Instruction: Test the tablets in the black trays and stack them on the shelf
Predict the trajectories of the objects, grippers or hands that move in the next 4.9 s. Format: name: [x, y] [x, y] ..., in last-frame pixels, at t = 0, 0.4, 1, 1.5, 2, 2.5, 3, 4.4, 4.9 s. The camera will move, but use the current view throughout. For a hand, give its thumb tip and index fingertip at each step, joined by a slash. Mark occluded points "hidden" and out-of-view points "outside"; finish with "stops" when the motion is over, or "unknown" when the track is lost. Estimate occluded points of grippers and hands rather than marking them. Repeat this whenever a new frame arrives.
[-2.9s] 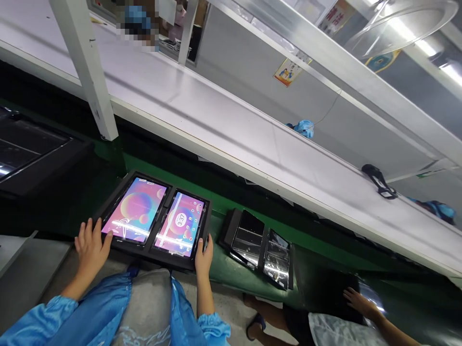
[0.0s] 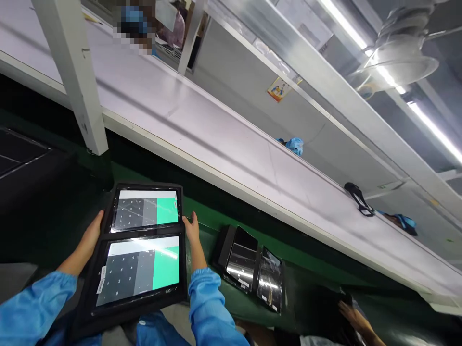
left hand: [103, 213]/[106, 214] [108, 224]/[104, 216] [119, 221]/[120, 210] [128, 204]/[129, 198] [123, 202]/[118, 190] [121, 200]/[117, 190] [93, 270]/[85, 251] [104, 273]/[108, 253] [104, 271]/[102, 248]
right hand: [184, 216]/[191, 210] [176, 208]/[177, 206] [176, 209]/[177, 207] [178, 206]/[178, 205] [175, 207]/[176, 207] [176, 205]/[177, 206] [170, 266]/[179, 246] [170, 269]/[178, 249] [170, 268]/[174, 253]

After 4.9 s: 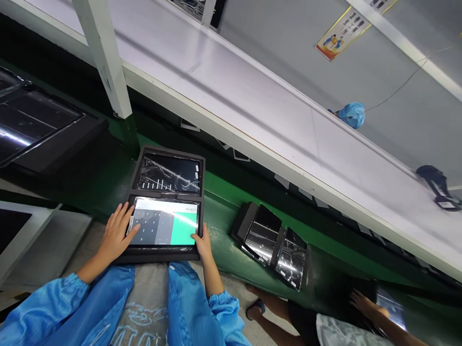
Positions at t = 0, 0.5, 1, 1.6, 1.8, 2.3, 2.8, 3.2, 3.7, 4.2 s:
left hand: [137, 224]/[134, 205] [143, 198]/[144, 188] [146, 192]/[148, 180] [137, 189]/[144, 181] stops
right hand: [193, 232]/[197, 221] [200, 227]/[206, 220] [150, 254]/[151, 236] [141, 250]/[144, 235] [172, 239]/[178, 228] [179, 238]/[187, 231] [180, 239]/[185, 235] [180, 238]/[185, 233] [180, 239]/[185, 233] [158, 245]/[161, 234]

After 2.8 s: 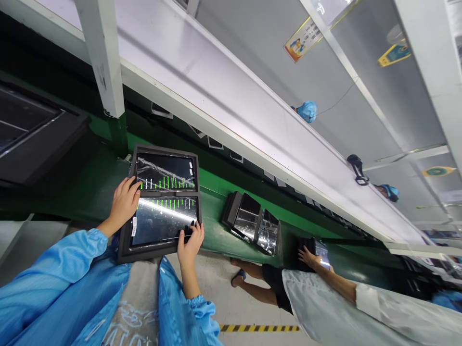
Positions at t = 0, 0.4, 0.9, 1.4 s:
right hand: [184, 232]/[189, 228] [184, 231]/[188, 226] [185, 232]/[189, 226] [166, 240]/[167, 230]

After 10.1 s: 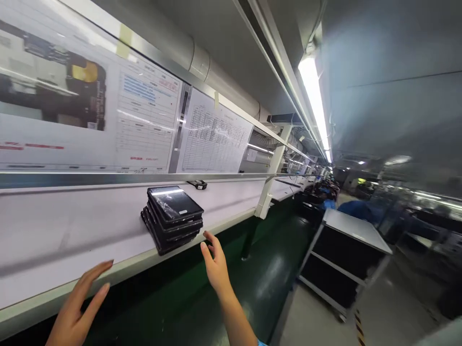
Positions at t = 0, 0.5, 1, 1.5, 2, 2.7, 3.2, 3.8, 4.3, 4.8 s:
black tablet with wrinkled protective film: [175, 202] [186, 202] [190, 206] stops
right hand: [203, 241]/[204, 231] [204, 208]/[197, 202] [206, 212]/[201, 202] stops

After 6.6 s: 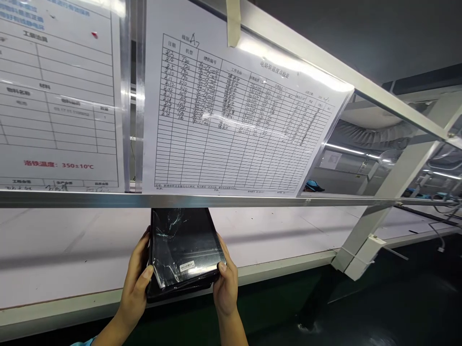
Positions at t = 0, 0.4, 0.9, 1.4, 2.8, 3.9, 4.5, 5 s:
black tablet with wrinkled protective film: [186, 244] [186, 242] [187, 236] [187, 232] hidden [80, 264] stops
left hand: [150, 259]/[147, 234] [149, 258]/[146, 234] [148, 252]/[152, 235] [161, 271]/[149, 241] unknown
right hand: [221, 258]/[218, 236] [221, 258]/[218, 234] [222, 260]/[218, 238] [222, 262]/[217, 244] [141, 269]/[152, 248] [201, 222]/[201, 214] [205, 222]/[199, 212] [206, 222]/[197, 211]

